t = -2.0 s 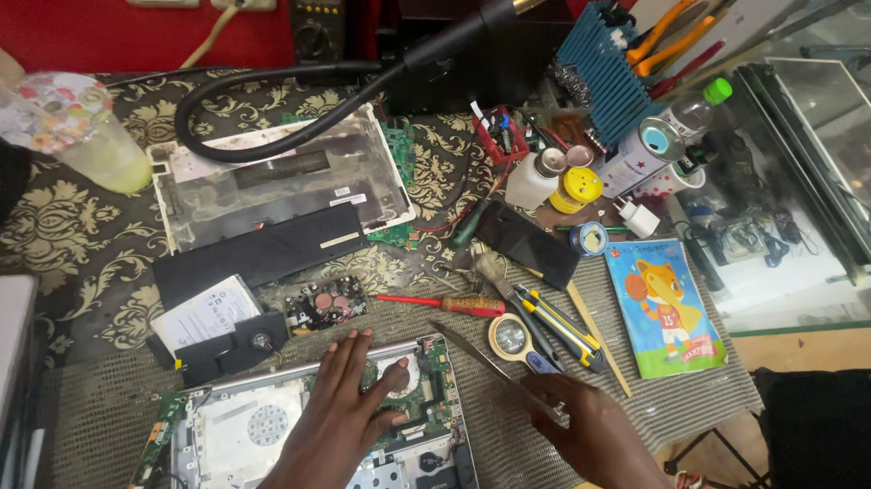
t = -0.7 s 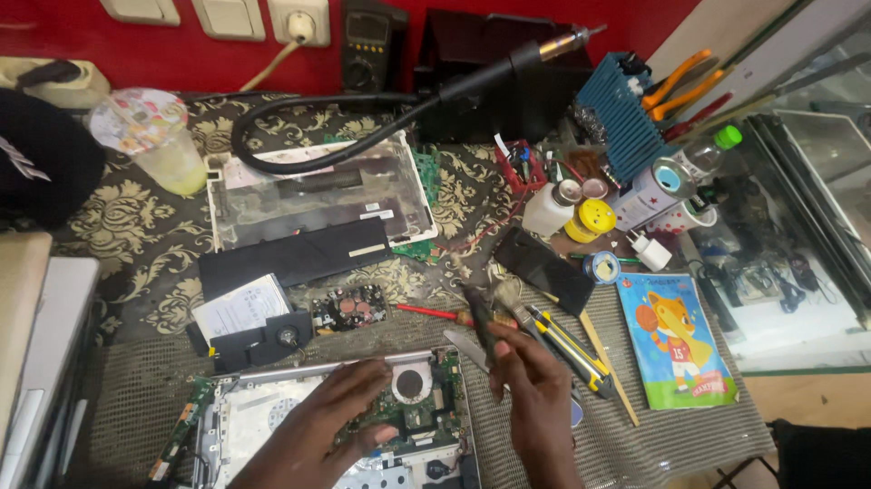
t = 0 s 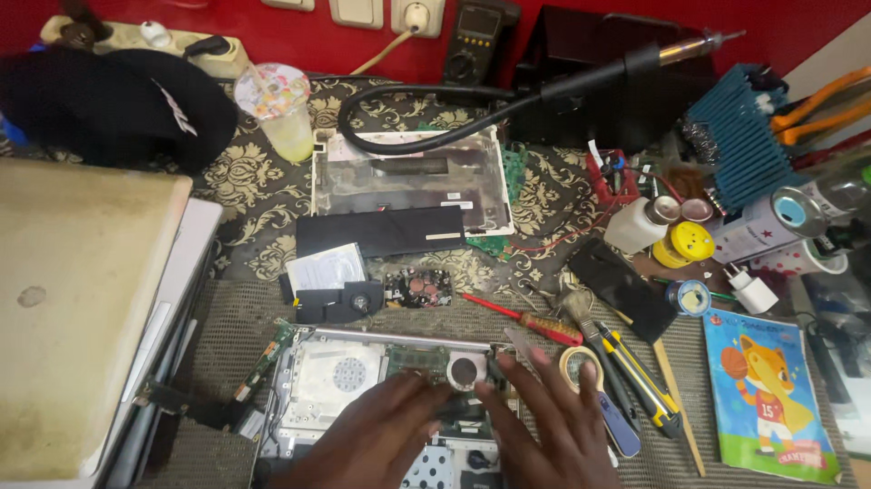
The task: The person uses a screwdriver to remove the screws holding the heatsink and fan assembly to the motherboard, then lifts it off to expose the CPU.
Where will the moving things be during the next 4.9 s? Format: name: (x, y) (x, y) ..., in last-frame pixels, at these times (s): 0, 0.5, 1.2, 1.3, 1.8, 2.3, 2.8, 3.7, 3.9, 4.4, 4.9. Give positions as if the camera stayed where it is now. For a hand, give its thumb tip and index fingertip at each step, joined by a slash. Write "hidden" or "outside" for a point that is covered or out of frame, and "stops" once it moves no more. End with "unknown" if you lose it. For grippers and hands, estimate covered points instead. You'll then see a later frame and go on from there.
screwdriver with dark green handle: (473, 409) (470, 451) (510, 304) (501, 312) (569, 272) (542, 263) stops
red-shafted screwdriver with brown wrapped handle: (524, 319) (524, 319) (524, 319) (524, 319) (524, 319) (524, 319) (543, 316) (522, 328) (521, 331) (523, 364) (556, 341)
left hand: (437, 427)/(460, 387) (428, 477)/(450, 438) (417, 404)/(422, 353) (419, 404)/(421, 352) (424, 398)/(425, 351) (424, 392)/(424, 363) (423, 393)/(423, 362) (448, 433)/(436, 341) (453, 429)/(442, 336) (458, 423)/(443, 334) (454, 415)/(446, 339)
right hand: (511, 429)/(482, 389) (524, 443)/(518, 460) (521, 336)/(547, 330) (570, 350)/(545, 331) (606, 323)/(602, 317) (545, 315)/(550, 291) (555, 333)/(538, 312) (526, 339)/(504, 340) (522, 344)/(504, 346) (517, 380)/(509, 361) (554, 346)/(550, 345)

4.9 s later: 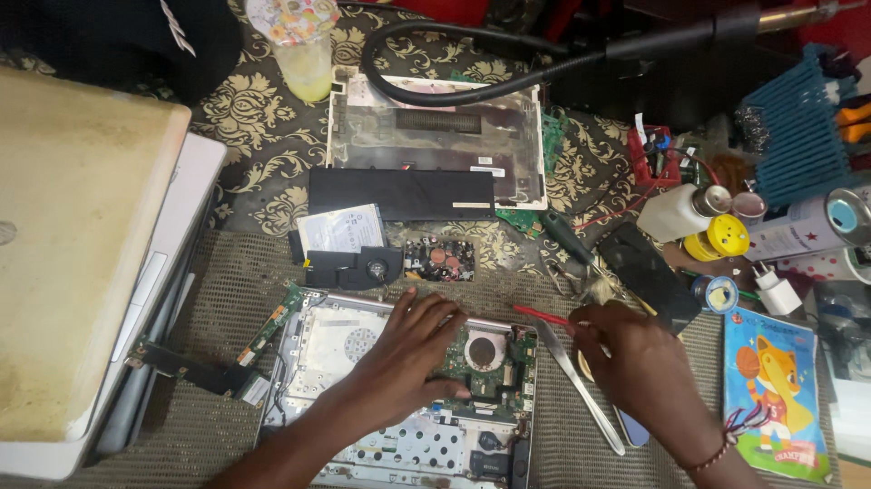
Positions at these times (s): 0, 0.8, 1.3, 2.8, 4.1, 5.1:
red-shafted screwdriver with brown wrapped handle: (578, 326) (543, 359) (544, 345) (559, 302) stops
yellow and black utility knife: (660, 372) (660, 372) (660, 372) hidden (651, 354) (670, 357)
left hand: (472, 396)/(469, 316) (462, 373)/(469, 318) stops
right hand: (582, 334)/(576, 332) (552, 366)/(538, 352) (546, 349)/(533, 339) (572, 305)/(579, 289) (669, 387)/(665, 380) (662, 380)/(672, 364)

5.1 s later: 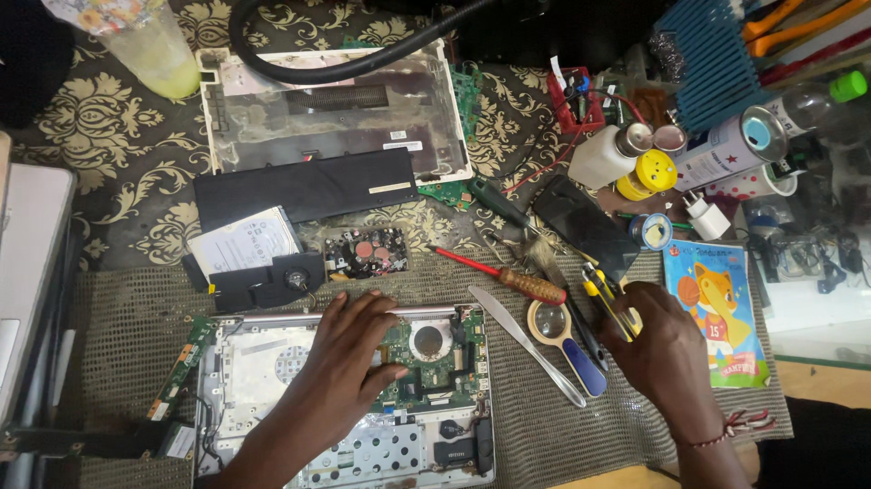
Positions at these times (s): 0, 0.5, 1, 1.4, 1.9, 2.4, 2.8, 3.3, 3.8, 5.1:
yellow and black utility knife: (614, 304) (601, 295) (556, 321) (559, 337) (556, 351) (553, 368) (553, 375) (571, 398) (593, 305) (602, 321)
left hand: (407, 369)/(402, 327) (407, 370)/(401, 326) (406, 371)/(401, 324) (405, 373)/(400, 322) (403, 374)/(399, 325) (404, 372)/(400, 324) (406, 371)/(402, 328) (405, 370)/(401, 325) (403, 374)/(397, 330) (343, 355)/(357, 329)
right hand: (608, 329)/(615, 312) (586, 317)/(602, 284) (578, 314)/(552, 290) (568, 312)/(549, 323) (561, 321)/(537, 333) (553, 335)/(535, 359) (567, 333)/(533, 366) (600, 351)/(574, 399) (588, 301)/(593, 291) (562, 358)/(565, 355)

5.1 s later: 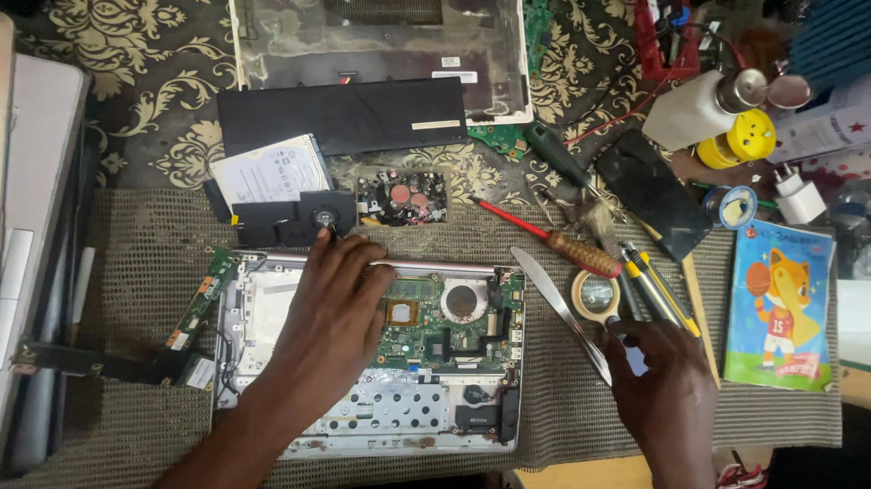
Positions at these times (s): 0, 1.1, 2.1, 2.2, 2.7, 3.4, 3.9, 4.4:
left hand: (372, 307)/(390, 282) (353, 336)/(349, 274) (355, 305)/(359, 269) (359, 306)/(364, 268) (365, 310)/(362, 268) (372, 308)/(363, 265) (369, 308)/(364, 268) (376, 311)/(371, 267)
right hand: (608, 337)/(612, 334) (588, 347)/(593, 342) (585, 350)/(593, 344) stops

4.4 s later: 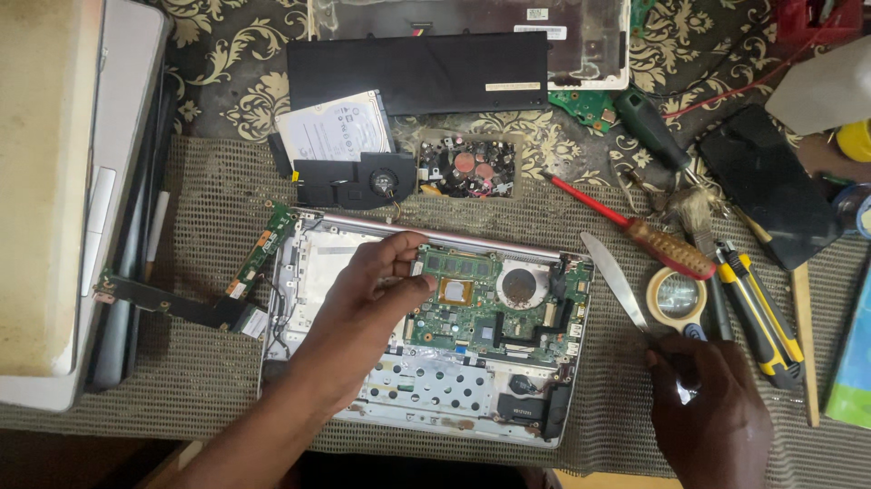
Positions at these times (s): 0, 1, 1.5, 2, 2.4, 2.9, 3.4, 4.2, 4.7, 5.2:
left hand: (428, 284)/(428, 237) (394, 271)/(410, 222) (418, 294)/(405, 221) (447, 329)/(423, 242) (491, 386)/(504, 273) (526, 372)/(540, 260) (526, 371)/(523, 272) (526, 371)/(518, 278) (520, 365)/(517, 282) (532, 345)/(506, 291)

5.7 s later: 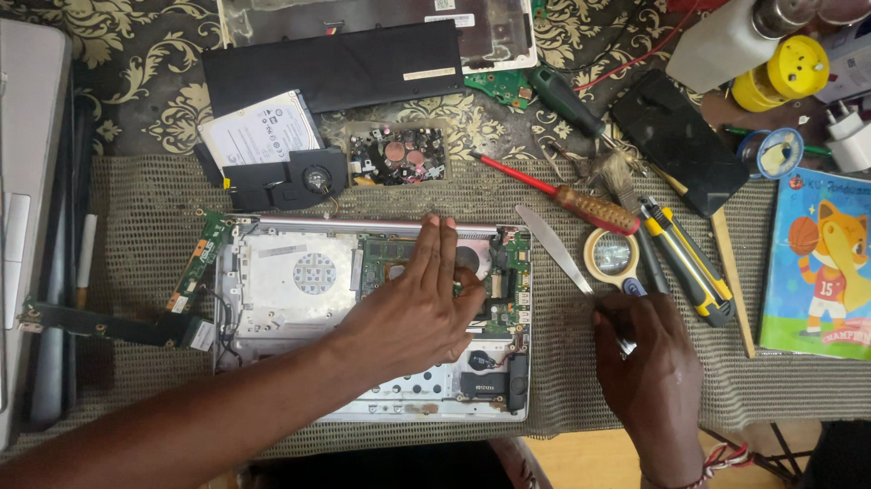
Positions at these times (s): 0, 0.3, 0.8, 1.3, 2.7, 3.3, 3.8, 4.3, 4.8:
silver table knife: (578, 281) (578, 281) (574, 286) (577, 283) (585, 277) (569, 271) (575, 245) (557, 260) (557, 260)
left hand: (479, 323)/(446, 284) (470, 333)/(448, 272) (469, 342)/(458, 256) (483, 348)/(484, 238) (568, 371)/(576, 287) (429, 274)/(418, 223) stops
right hand: (601, 321)/(604, 312) (602, 321)/(605, 312) (596, 331)/(606, 329) (603, 323)/(602, 323) (613, 321)/(613, 324) (603, 282)/(595, 274) (613, 261)/(613, 253) (612, 285)/(607, 267) (653, 290)/(660, 276)

